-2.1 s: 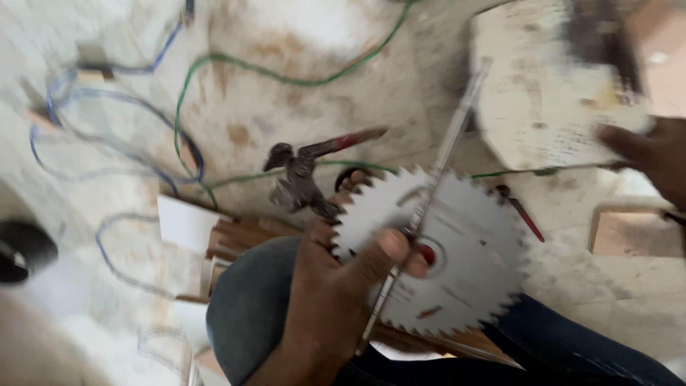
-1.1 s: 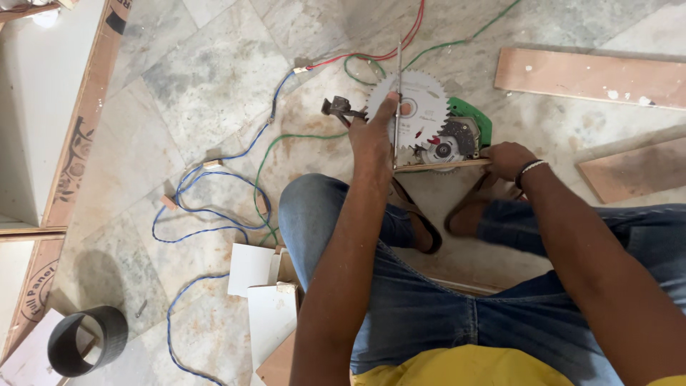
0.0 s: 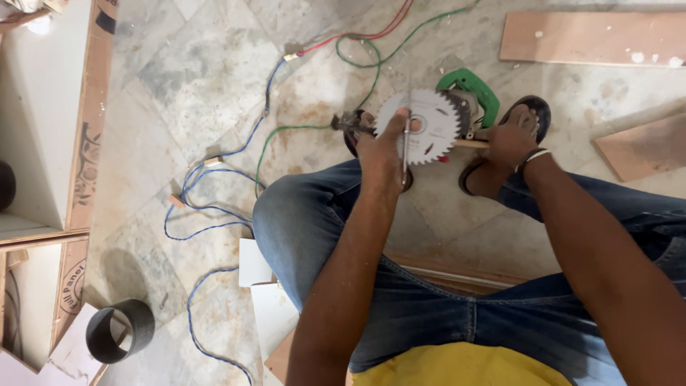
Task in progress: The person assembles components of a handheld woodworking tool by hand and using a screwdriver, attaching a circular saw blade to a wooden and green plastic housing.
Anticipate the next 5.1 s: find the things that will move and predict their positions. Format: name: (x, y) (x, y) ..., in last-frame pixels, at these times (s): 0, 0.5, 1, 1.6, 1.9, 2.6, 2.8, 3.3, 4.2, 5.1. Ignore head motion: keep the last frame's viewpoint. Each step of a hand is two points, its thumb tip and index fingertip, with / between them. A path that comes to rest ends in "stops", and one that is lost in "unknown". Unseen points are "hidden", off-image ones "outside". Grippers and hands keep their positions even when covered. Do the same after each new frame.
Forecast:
silver circular saw blade: (416, 125) (420, 121) (472, 168) (465, 207) (460, 205) (454, 210) (460, 214) (452, 203) stops
thin metal screwdriver: (407, 129) (409, 120) (481, 134) (484, 201) (476, 209) (458, 181) (452, 147) (453, 94) hidden hidden
red-handled pincers: (349, 125) (339, 112) (427, 104) (433, 150) (433, 157) (395, 186) (390, 180) (390, 180) (412, 214) (409, 211)
green power saw with plywood base: (465, 109) (466, 97) (443, 92) stops
left hand: (402, 114)/(396, 111) (403, 109)/(389, 105) (472, 157)/(457, 155) (452, 200)/(438, 201) (441, 213)/(438, 210) (444, 231)/(442, 227) (448, 209)/(451, 204) (456, 86)/(444, 83) (413, 90)/(405, 93) (400, 103)/(405, 103)
right hand: (478, 153)/(473, 137) (480, 140)/(480, 121) (471, 147)/(480, 160) (470, 193)/(475, 202) (469, 198)/(473, 205) (455, 176)/(461, 182) (453, 160)/(448, 155) (445, 90)/(432, 98) (439, 249)/(410, 213) (427, 223)/(415, 208)

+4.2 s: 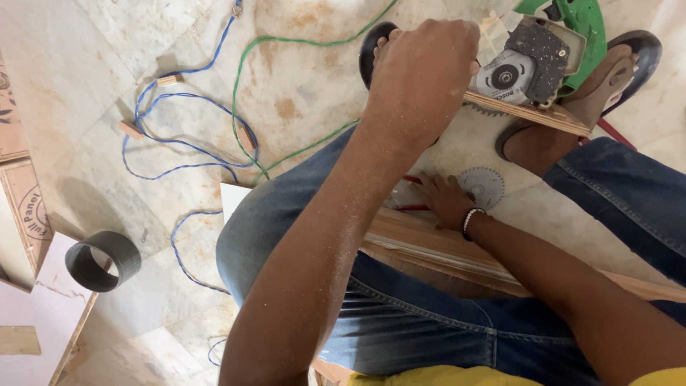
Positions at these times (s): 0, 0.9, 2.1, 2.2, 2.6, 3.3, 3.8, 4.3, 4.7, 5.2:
red-handled pincers: (416, 193) (412, 184) (612, 173) (616, 181) (584, 159) (499, 112) (477, 119) (444, 121) (452, 116) (454, 126)
left hand: (471, 62)/(455, 64) (441, 76)/(449, 76) (459, 66)/(462, 66) (459, 61)/(463, 62) (458, 52)/(461, 60) (460, 54)/(461, 53) (452, 74)/(455, 58) (467, 63)/(466, 50) (459, 68)/(464, 48) (456, 73)/(456, 47)
right hand: (438, 231)/(413, 184) (430, 193)/(420, 171) (612, 87)/(600, 50) (626, 76)/(631, 22) (607, 77)/outside (515, 108)/(577, 5) (477, 110)/(585, 0) (499, 125)/outside (493, 105)/outside (474, 114)/outside

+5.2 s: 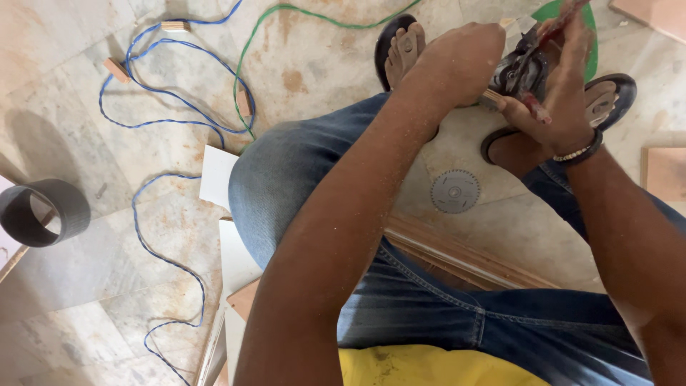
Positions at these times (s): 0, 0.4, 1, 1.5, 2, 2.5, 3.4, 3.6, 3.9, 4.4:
thin metal screwdriver: hidden hidden hidden (486, 106) (482, 117) (481, 109) (493, 100) (492, 93) (495, 87) (495, 86)
red-handled pincers: (533, 62) (536, 61) (541, 66) (546, 61) (546, 62) (545, 62) (567, 47) (586, 47) (587, 45) (566, 54)
left hand: (482, 73)/(488, 49) (480, 61)/(483, 53) (488, 85)/(478, 86) (493, 111)/(484, 109) (499, 110)/(499, 100) (499, 99)/(499, 91) (503, 95)/(506, 86) (504, 89)/(502, 88) stops
right hand: (498, 105)/(576, 11) (512, 99)/(570, 13) (519, 96)/(579, 12) (525, 89)/(579, 13) (504, 94)/(580, 5) (511, 87)/(561, 18) (538, 69)/(594, 11) (612, 28)/outside (623, 30)/outside (577, 90)/outside

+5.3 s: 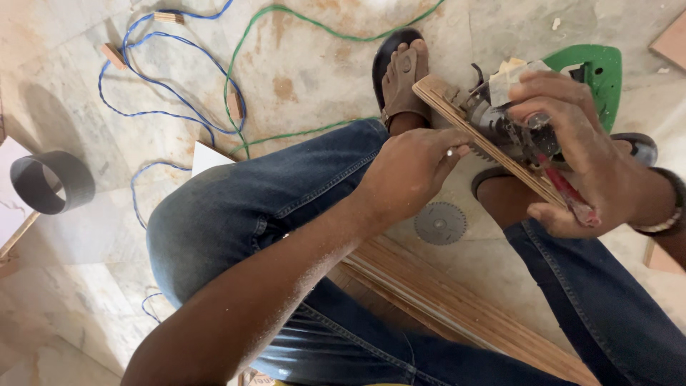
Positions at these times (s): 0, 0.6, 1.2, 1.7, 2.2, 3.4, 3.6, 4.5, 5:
thin metal screwdriver: (450, 153) (447, 171) (430, 151) (417, 137) hidden (437, 145) (440, 103) (459, 46) (435, 66)
red-handled pincers: (544, 155) (549, 146) (538, 137) (532, 135) (542, 136) (548, 140) (540, 135) (541, 128) (537, 125)
green power saw with plywood base: (523, 116) (523, 116) (523, 116) (523, 116) (523, 116) (523, 116) (523, 116) (519, 104) (514, 104)
left hand: (466, 154)/(470, 140) (465, 160)/(468, 148) (447, 144)/(453, 132) (447, 133)/(449, 129) (448, 157)/(436, 135) (439, 185)/(434, 179) (445, 152)/(442, 144) (468, 84)/(464, 75) (460, 86)/(451, 80)
right hand: (525, 208)/(525, 110) (530, 180)/(540, 91) (528, 174)/(548, 84) (527, 182)/(558, 79) (538, 176)/(564, 80) (546, 181)/(565, 75) (535, 179)/(553, 76) (532, 169)/(544, 68) (532, 168)/(545, 67)

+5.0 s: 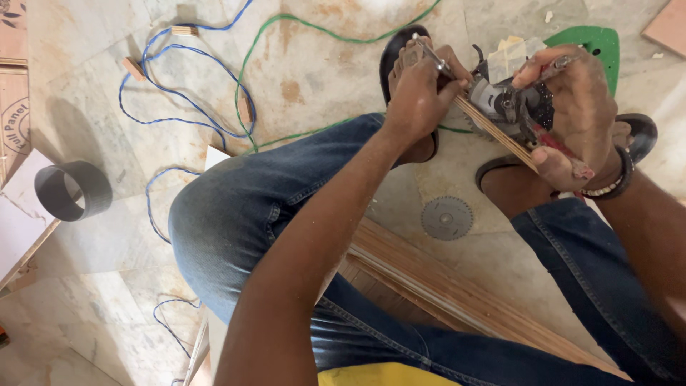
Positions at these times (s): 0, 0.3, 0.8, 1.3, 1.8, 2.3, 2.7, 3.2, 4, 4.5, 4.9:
thin metal screwdriver: (437, 62) (425, 75) (417, 112) (412, 118) (434, 123) (430, 108) (434, 108) (448, 129) (447, 130) (449, 103) (516, 63)
red-handled pincers: (536, 109) (534, 112) (531, 112) (529, 111) (529, 116) (530, 114) (533, 115) (534, 125) (522, 104) (526, 90) (575, 78)
green power saw with plywood base: (514, 94) (514, 97) (510, 101) (513, 101) (514, 106) (517, 106) (519, 107) (510, 103) (505, 73) (509, 78) (539, 85)
left hand: (462, 81)/(453, 75) (470, 61)/(455, 88) (449, 80)/(453, 98) (449, 88)/(459, 106) (468, 94)/(461, 106) (464, 89)/(464, 88) (468, 86)/(466, 95) (486, 94)/(471, 111) (466, 83)/(473, 97) (470, 66)/(477, 75) (530, 41)/(533, 42)
right hand: (532, 149)/(541, 55) (532, 155)/(542, 58) (534, 156)/(542, 68) (528, 167)/(537, 78) (528, 172)/(541, 84) (526, 177)/(538, 88) (525, 176)/(540, 86) (517, 168)/(532, 74) (512, 136)/(540, 43) (522, 131)/(560, 27) (595, 115)/(648, 11)

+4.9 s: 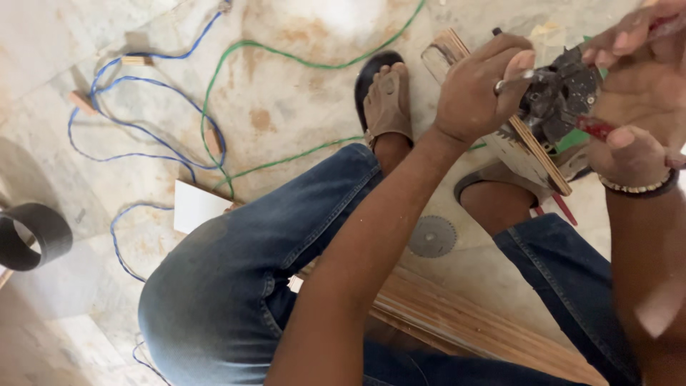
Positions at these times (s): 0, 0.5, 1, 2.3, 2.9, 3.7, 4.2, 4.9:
thin metal screwdriver: (511, 80) (507, 69) (467, 69) (472, 39) (525, 96) (466, 7) (495, 5) (494, 46)
red-handled pincers: (579, 102) (603, 85) (604, 84) (607, 59) (611, 66) (599, 67) (599, 63) (617, 54)
green power saw with plywood base: (536, 102) (560, 79) (561, 74) (556, 68) (556, 73) (559, 67) (560, 60) (565, 59)
left hand: (527, 60)/(528, 57) (522, 48)/(514, 58) (502, 48)/(512, 53) (502, 39)/outside (527, 49)/(528, 31) (477, 14)/(474, 61) (508, 13)/(484, 60) (492, 32)/(475, 77)
right hand: (602, 142)/(654, 31) (622, 136)/outside (630, 119)/outside (607, 107)/outside (625, 96)/outside (607, 101)/outside (606, 104)/outside (622, 93)/outside

